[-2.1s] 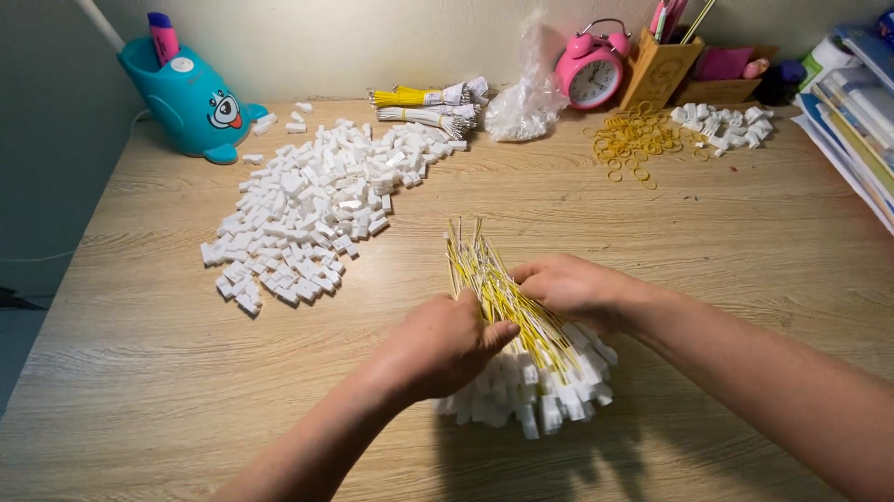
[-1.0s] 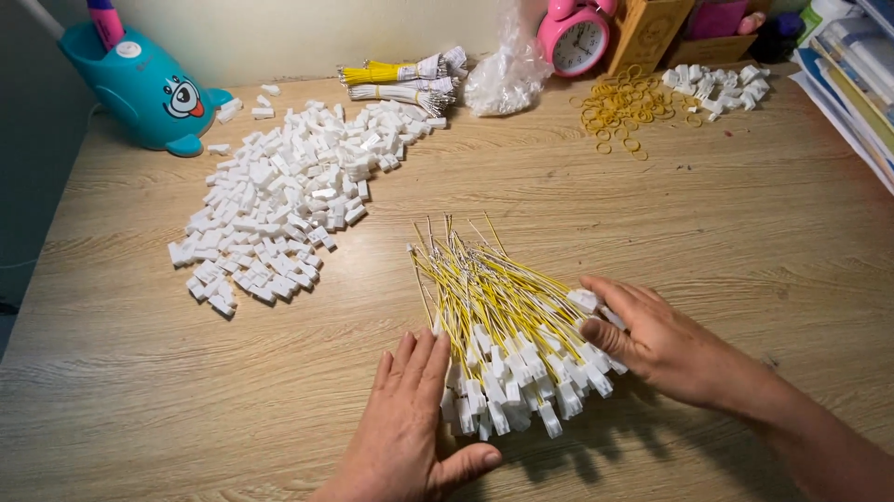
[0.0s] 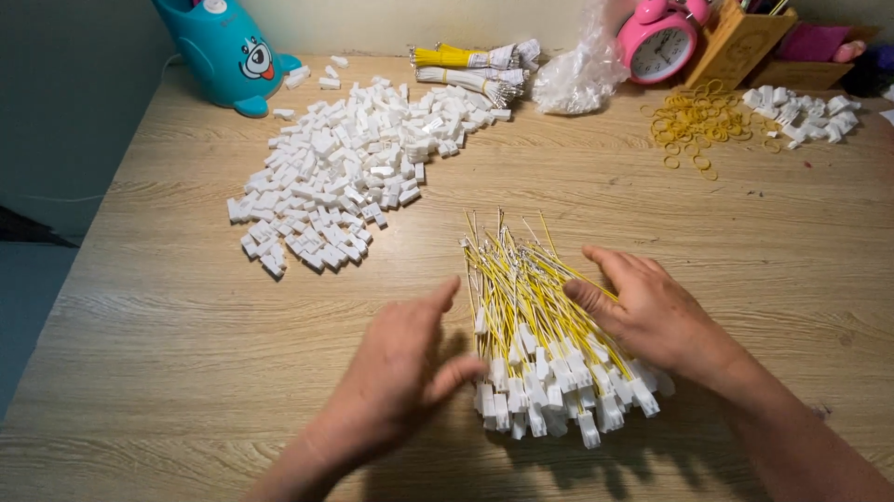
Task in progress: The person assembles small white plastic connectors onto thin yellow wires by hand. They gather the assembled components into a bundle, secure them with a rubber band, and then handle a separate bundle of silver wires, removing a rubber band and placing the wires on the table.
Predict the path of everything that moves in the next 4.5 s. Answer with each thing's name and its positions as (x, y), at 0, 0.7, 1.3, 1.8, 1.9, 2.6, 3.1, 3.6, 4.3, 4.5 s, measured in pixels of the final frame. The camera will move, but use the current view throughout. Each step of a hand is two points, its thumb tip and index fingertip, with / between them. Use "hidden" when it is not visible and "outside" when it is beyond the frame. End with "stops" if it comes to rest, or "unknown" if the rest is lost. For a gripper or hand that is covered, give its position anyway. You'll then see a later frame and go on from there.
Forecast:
bundle of yellow wires with white connectors: (542, 335) (541, 338) (544, 339) (544, 339) (544, 339) (544, 339) (544, 339) (569, 328) (560, 285) (559, 277)
single yellow wire with connectors at both ends: (472, 284) hidden hidden hidden hidden (548, 170) (594, 134) stops
left hand: (487, 375)/(458, 289) (478, 289)/(452, 307) (423, 284)/(422, 302) (438, 263)/(429, 272) (436, 261)/(427, 260) (497, 224)/(493, 183) (477, 339)/(450, 299) (552, 440)/(518, 295) (507, 387)/(502, 240) (529, 363)/(512, 236)
right hand: (569, 287)/(586, 249) (576, 295)/(579, 258) (585, 289)/(590, 256) (579, 288)/(581, 249) (575, 278)/(565, 244) (563, 183)/(553, 183) (613, 171)/(635, 147) (615, 418)/(636, 309) (562, 416)/(629, 286) (575, 370)/(620, 270)

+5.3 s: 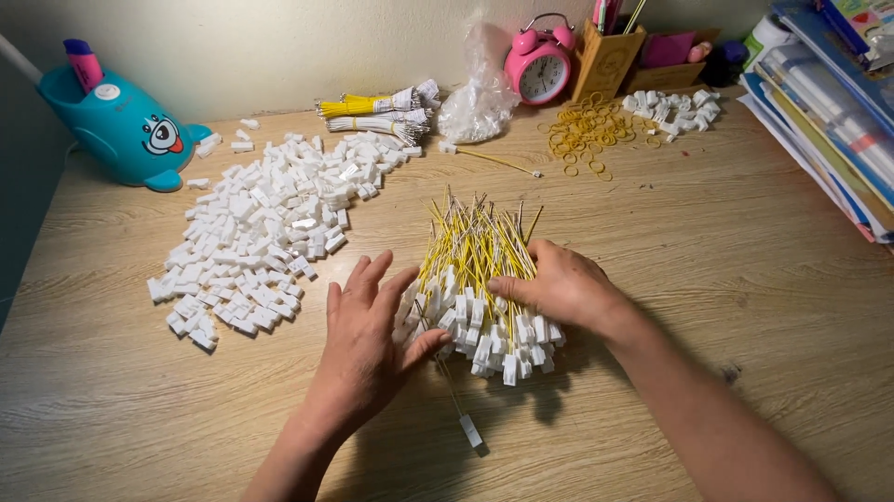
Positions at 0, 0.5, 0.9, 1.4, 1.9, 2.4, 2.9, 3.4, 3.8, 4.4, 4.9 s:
bundle of yellow wires with white connectors: (483, 293) (477, 289) (481, 291) (484, 291) (487, 290) (486, 295) (504, 333) (497, 333) (513, 330) (537, 300) (557, 283)
single wire lead with one white connector: (455, 393) (449, 370) (373, 286) hidden hidden hidden hidden hidden hidden hidden hidden
left hand: (445, 335)/(416, 275) (468, 381)/(434, 397) (382, 322)/(364, 358) (434, 265)/(420, 271) (468, 254)/(417, 282) (468, 276)/(420, 297) (502, 305)/(454, 301) (493, 310)/(468, 309) (500, 305)/(478, 302) (528, 292)/(502, 283) (534, 327)/(502, 236)
right hand: (488, 286)/(530, 247) (485, 261)/(531, 275) (506, 256)/(551, 284) (471, 284)/(533, 253) (482, 258)/(536, 255) (501, 277)/(534, 283) (473, 293)/(508, 301) (467, 272)/(494, 285) (459, 261)/(494, 270) (495, 244)/(503, 240) (516, 240)/(527, 219)

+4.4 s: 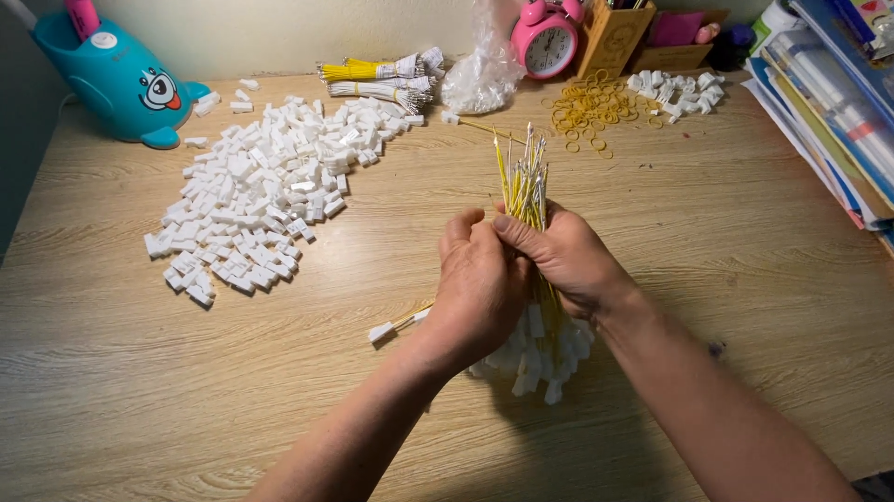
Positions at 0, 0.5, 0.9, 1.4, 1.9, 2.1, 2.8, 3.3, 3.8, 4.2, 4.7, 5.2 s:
bundle of yellow wires with white connectors: (528, 272) (549, 254) (593, 261) (583, 282) (514, 263) (489, 236) (470, 248) (499, 231) (486, 258) (468, 258) (424, 211) (450, 208)
small bunch of yellow wires with connectors: (405, 325) (405, 325) (433, 308) (473, 256) hidden hidden hidden hidden hidden hidden hidden hidden
left hand: (520, 264)/(495, 255) (524, 294)/(496, 203) (424, 342)/(398, 327) (471, 271)/(472, 280) (539, 303)/(525, 246) (519, 290)/(491, 244) (504, 309)/(493, 233) (496, 249)/(493, 247) (508, 269)/(515, 213) (496, 245)/(494, 237) (440, 179)/(454, 196) (485, 186)/(481, 210)
right hand: (490, 214)/(498, 212) (510, 209)/(522, 190) (582, 217)/(574, 199) (564, 245)/(554, 215) (488, 233)/(492, 198) (475, 238)/(493, 176) (456, 285)/(545, 144) (473, 248)/(508, 179) (466, 262)/(504, 184) (468, 231)/(481, 120) (602, 154)/(601, 149) (593, 147)/(601, 144)

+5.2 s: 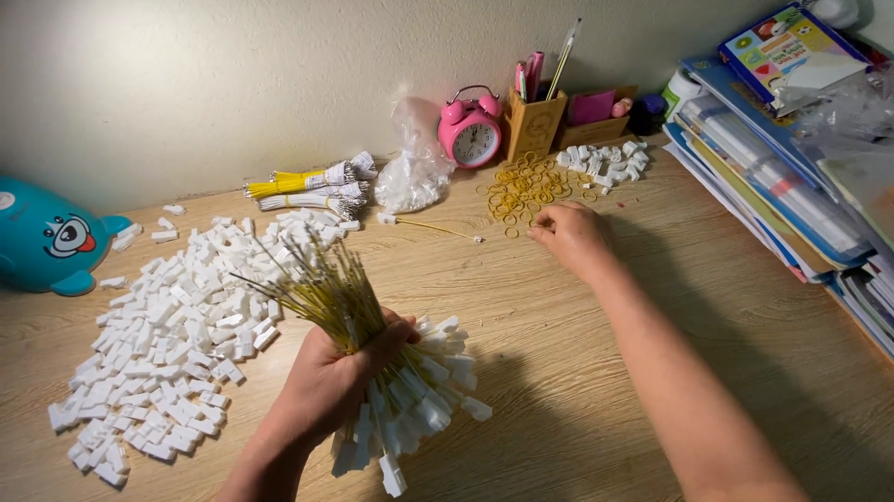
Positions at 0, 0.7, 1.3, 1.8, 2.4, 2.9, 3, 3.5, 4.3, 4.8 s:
bundle of yellow wires with white connectors: (374, 356) (409, 387) (394, 430) (376, 424) (368, 384) (369, 379) (366, 401) (354, 402) (293, 372) (287, 352)
yellow rubber band: (536, 231) (436, 335) (460, 407) (437, 360) hidden hidden hidden hidden hidden hidden
left hand: (409, 327)/(411, 347) (435, 359)/(443, 334) (439, 408)/(435, 417) (416, 388)/(416, 395) (366, 338)/(382, 327) (366, 352)/(368, 348) (377, 371)/(377, 366) (370, 377)/(373, 338) (230, 347)/(287, 288) (221, 332)/(289, 279)
right hand: (532, 234)/(540, 228) (432, 334)/(441, 348) (460, 383)/(457, 414) (464, 371)/(402, 325) (470, 332)/(475, 267) (479, 308)/(477, 250) (449, 289)/(445, 239) (398, 350)/(395, 356) (456, 389)/(455, 324) (390, 435)/(388, 394)

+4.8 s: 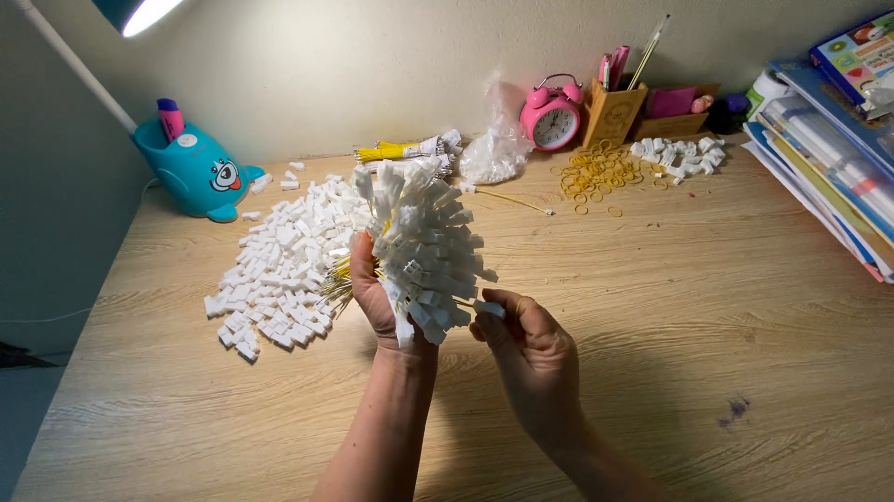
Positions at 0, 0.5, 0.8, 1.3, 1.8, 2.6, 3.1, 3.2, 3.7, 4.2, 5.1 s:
bundle of yellow wires with white connectors: (408, 254) (416, 257) (428, 256) (436, 278) (470, 328) (451, 363) (408, 339) (420, 340) (420, 337) (426, 339) (426, 325)
yellow rubber band: hidden hidden hidden hidden (516, 245) (512, 288) hidden hidden hidden (425, 311) hidden
left hand: (362, 234)/(412, 202) (375, 231)/(403, 204) (393, 227)/(416, 208) (463, 246)/(449, 276) (509, 305)/(510, 312) (505, 352)/(463, 363) (455, 326)/(442, 360) (455, 339)/(441, 365) (459, 322)/(446, 335) (461, 308)/(446, 294) (450, 304)/(451, 289)
right hand: (481, 325)/(480, 299) (493, 318)/(487, 303) (491, 319)/(499, 313) (546, 277)/(535, 215) (481, 286)/(471, 215) (464, 375)/(482, 233) (454, 333)/(461, 232) (456, 336)/(457, 254) (450, 279)/(442, 299) (434, 298)/(429, 277) (372, 276)/(418, 242)

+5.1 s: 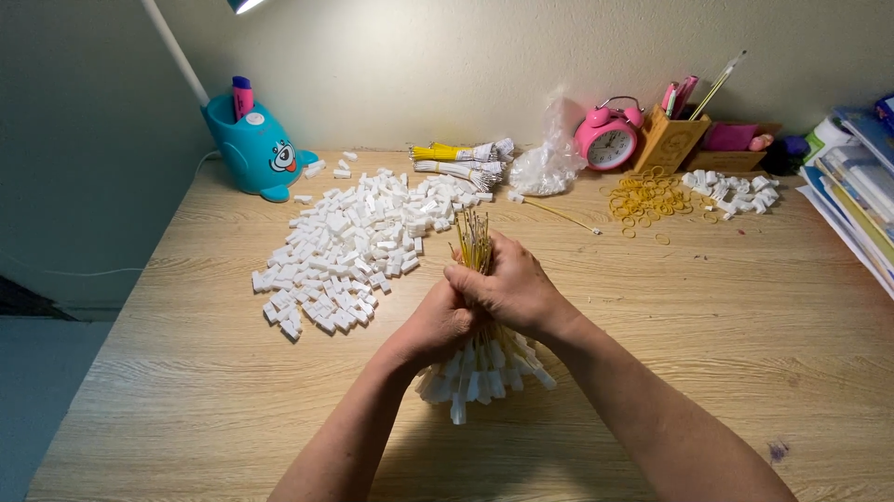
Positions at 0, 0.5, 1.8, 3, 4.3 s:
bundle of yellow wires with white connectors: (479, 323) (477, 309) (215, 254) (229, 246) (229, 246)
large pile of white plastic connectors: (356, 243) (356, 243) (394, 238) (405, 240) (423, 249)
left hand: (503, 306)/(506, 292) (475, 314)/(497, 289) (177, 236)/(217, 239) (370, 262)/(331, 247) (439, 233)/(422, 217)
right hand: (435, 268)/(476, 242) (431, 251)/(438, 249) (286, 277)/(284, 268) (475, 259)/(485, 224) (488, 173)/(485, 167)

